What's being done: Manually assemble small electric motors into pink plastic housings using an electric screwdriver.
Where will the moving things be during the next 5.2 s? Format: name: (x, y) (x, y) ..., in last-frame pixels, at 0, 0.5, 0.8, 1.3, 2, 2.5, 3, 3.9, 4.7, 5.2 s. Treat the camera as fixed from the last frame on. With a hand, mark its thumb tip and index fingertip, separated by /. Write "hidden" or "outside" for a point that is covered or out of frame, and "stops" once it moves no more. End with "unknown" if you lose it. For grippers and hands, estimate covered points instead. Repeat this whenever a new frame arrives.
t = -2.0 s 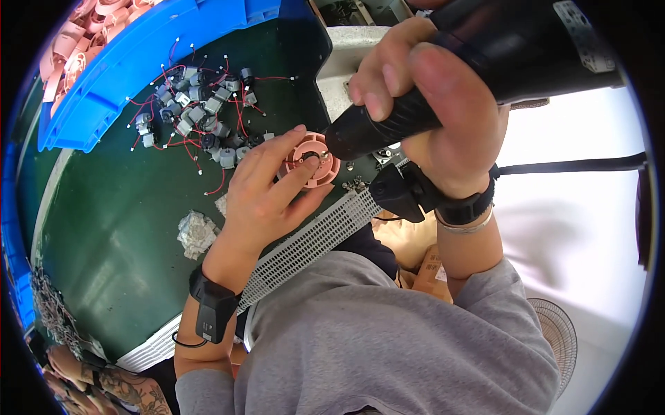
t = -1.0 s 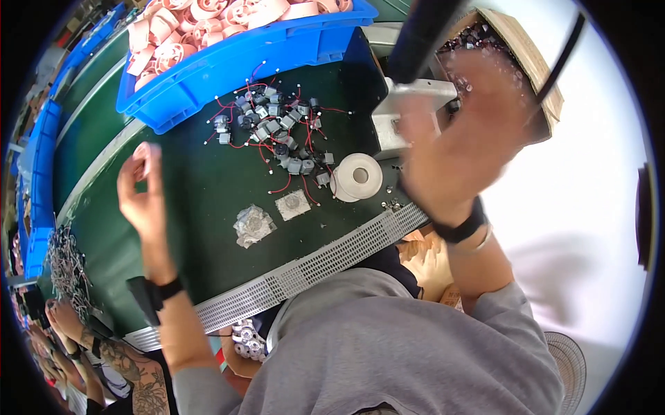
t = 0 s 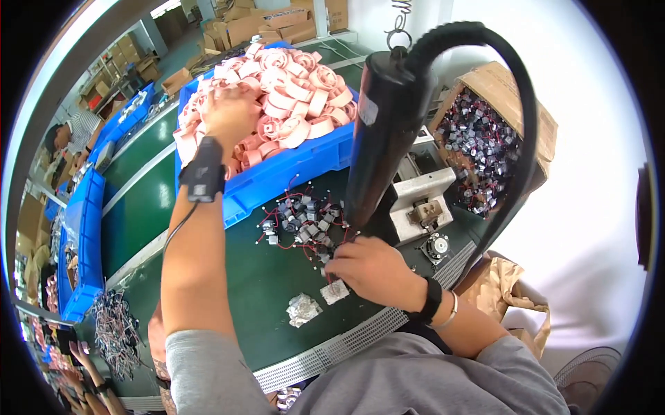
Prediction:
black electric screwdriver: (387, 124) (387, 124) (387, 124) (387, 124) (489, 161) (495, 169) (507, 180) (481, 177) (480, 175) (486, 191)
small gray motor with red wires: hidden (415, 232) (407, 246) (386, 259) (380, 258) (379, 261) (382, 260) (386, 258) stops
left hand: (252, 109)/(247, 92) (384, 255)/(376, 245) (398, 285)/(389, 242) (390, 282)/(378, 245) (381, 274)/(384, 258) (377, 275)/(382, 260) (381, 274)/(384, 258) (390, 273)/(389, 259) stops
right hand: (342, 270)/(330, 264) (411, 244)/(412, 222) (413, 253)/(412, 234) (395, 229)/(397, 199) (469, 158)/(458, 143) (475, 171)/(468, 171) (490, 182)/(474, 160) (451, 198)/(426, 151) (445, 201)/(425, 156) (439, 210)/(432, 174)

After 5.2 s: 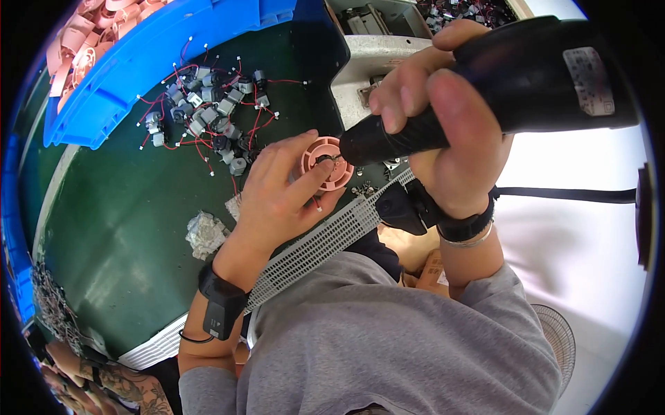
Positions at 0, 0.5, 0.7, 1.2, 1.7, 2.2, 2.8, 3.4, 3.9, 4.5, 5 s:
black electric screwdriver: (494, 93) outside outside outside outside outside outside outside outside (506, 68) (509, 79)
pink round plastic housing: (327, 164) (126, 159) (78, 203) (69, 226) (69, 226) (69, 226) hidden hidden hidden hidden hidden
pink round plastic housing: hidden hidden hidden hidden hidden (290, 162) (317, 167) (310, 164) (322, 163) (312, 170) (312, 170)
small gray motor with red wires: hidden hidden hidden hidden (234, 212) (358, 141) (334, 154) (316, 166) (323, 161) (310, 169) (309, 169)
left hand: (330, 183)/(326, 164) (140, 163)/(125, 155) (84, 201)/(74, 198) (88, 173)/(70, 158) outside (305, 184)/(280, 118) (330, 202)/(302, 129) (334, 181)/(302, 150) (331, 190)/(327, 161) (320, 199)/(312, 168) (317, 198)/(311, 168)
right hand: (449, 92)/(435, 26) (528, 65)/(535, 18) (274, 201)/(267, 184) (247, 175)/(246, 170) (248, 221)/(230, 208) (354, 162)/(357, 122) (342, 166)/(336, 140) (318, 176)/(313, 156) unknown

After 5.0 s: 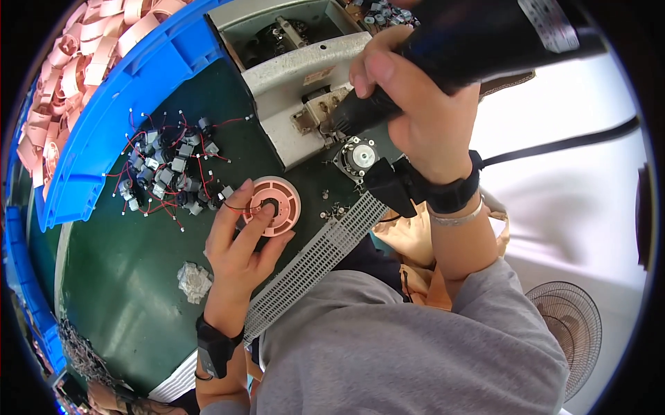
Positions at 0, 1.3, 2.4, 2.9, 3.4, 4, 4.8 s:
black electric screwdriver: (468, 47) (408, 59) (435, 58) (425, 59) (349, 4) outside outside
pink round plastic housing: (272, 205) (280, 198) (282, 200) (282, 198) (195, 206) (87, 298) hidden
small gray motor with red wires: (269, 205) (278, 198) (281, 199) (281, 197) hidden hidden hidden
left hand: (286, 230)/(268, 205) (295, 221)/(276, 202) (299, 224)/(282, 204) (298, 222)/(280, 201) (207, 217)/(177, 209) (92, 283)/(75, 281) (79, 87)/(75, 59)
right hand: (375, 68)/(373, 41) (296, 119)/(297, 135) (260, 169)/(258, 85) (248, 189)/(238, 105) (122, 16)/outside (252, 227)/(240, 220) (216, 265)/(189, 241)

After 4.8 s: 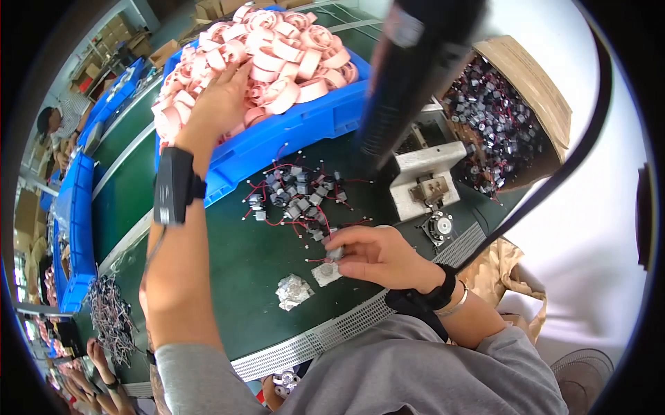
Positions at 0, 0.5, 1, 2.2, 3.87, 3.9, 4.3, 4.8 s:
black electric screwdriver: (418, 62) (418, 62) (418, 62) (337, 79) (470, 157) (468, 157) (467, 159) (483, 166)
pink round plastic housing: hidden (360, 232) (386, 245) stops
small gray motor with red wires: (334, 251) (413, 214) (389, 239) stops
left hand: (237, 99)/(238, 73) (361, 246)/(350, 202) (397, 266)/(389, 218) (390, 260)/(390, 239) stops
right hand: (341, 271)/(327, 248) (413, 226)/(415, 196) (399, 247)/(395, 224) (317, 44)/(319, 28) (421, 193)/(426, 124) (420, 195)/(424, 127) (414, 189)/(418, 130) (414, 206)/(411, 188)

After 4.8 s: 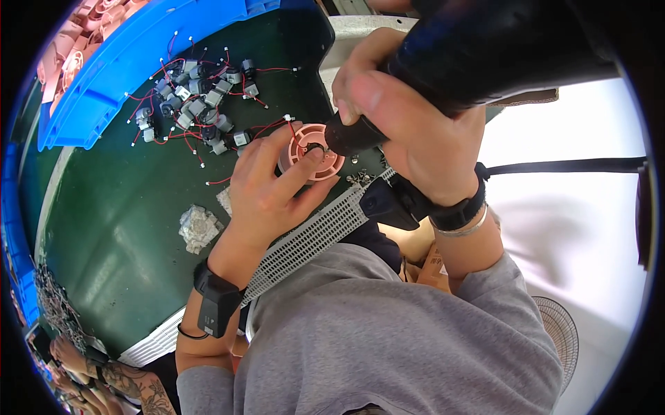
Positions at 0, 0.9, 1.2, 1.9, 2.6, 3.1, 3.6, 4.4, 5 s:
black electric screwdriver: (473, 57) outside outside outside outside outside outside outside (503, 57)
pink round plastic housing: (316, 153) (64, 230) (54, 262) hidden hidden hidden hidden hidden hidden
pink round plastic housing: hidden hidden hidden (61, 64) (315, 156) (315, 153) (306, 156) (314, 153) (305, 157)
small gray motor with red wires: (241, 138) (241, 138) (241, 138) (271, 169) (344, 129) (337, 125) (314, 152) (308, 153) (304, 153)
left hand: (325, 178)/(316, 156) (64, 226)/(55, 224) (57, 175)/(43, 170) unknown
right hand: (358, 89)/(353, 56) (253, 184)/(244, 175) (263, 179)/(262, 173) (278, 190)/(266, 166) (349, 143)/(343, 118) (342, 140)/(341, 116) (316, 165)/(320, 142) unknown

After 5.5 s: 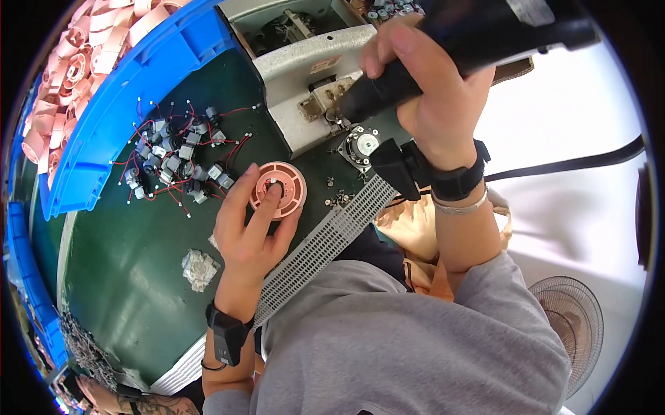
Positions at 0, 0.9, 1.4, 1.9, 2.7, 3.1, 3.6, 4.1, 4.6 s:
black electric screwdriver: (462, 44) (430, 49) (431, 55) (418, 20) outside stops
pink round plastic housing: (279, 190) (286, 183) (290, 181) (284, 184) hidden hidden hidden hidden hidden
pink round plastic housing: hidden hidden hidden hidden hidden (23, 149) (236, 228) (281, 189) (273, 190)
small gray motor with red wires: (275, 188) (284, 181) (286, 180) (282, 183) hidden hidden hidden hidden hidden
small gray motor with red wires: hidden hidden hidden hidden hidden (193, 182) (269, 175) (297, 177) (277, 185)
left hand: (288, 205)/(276, 186) (295, 197)/(282, 183) (296, 198)/(284, 182) (293, 198)/(275, 184) (50, 201)/(34, 197) unknown
right hand: (403, 40)/(405, 9) (342, 64)/(322, 87) (310, 96)/(279, 44) (290, 81)/(254, 6) (210, 187)/(205, 175) (196, 196)/(189, 177) (275, 178)/(264, 156) (309, 186)/(301, 158) (286, 197)/(273, 181)

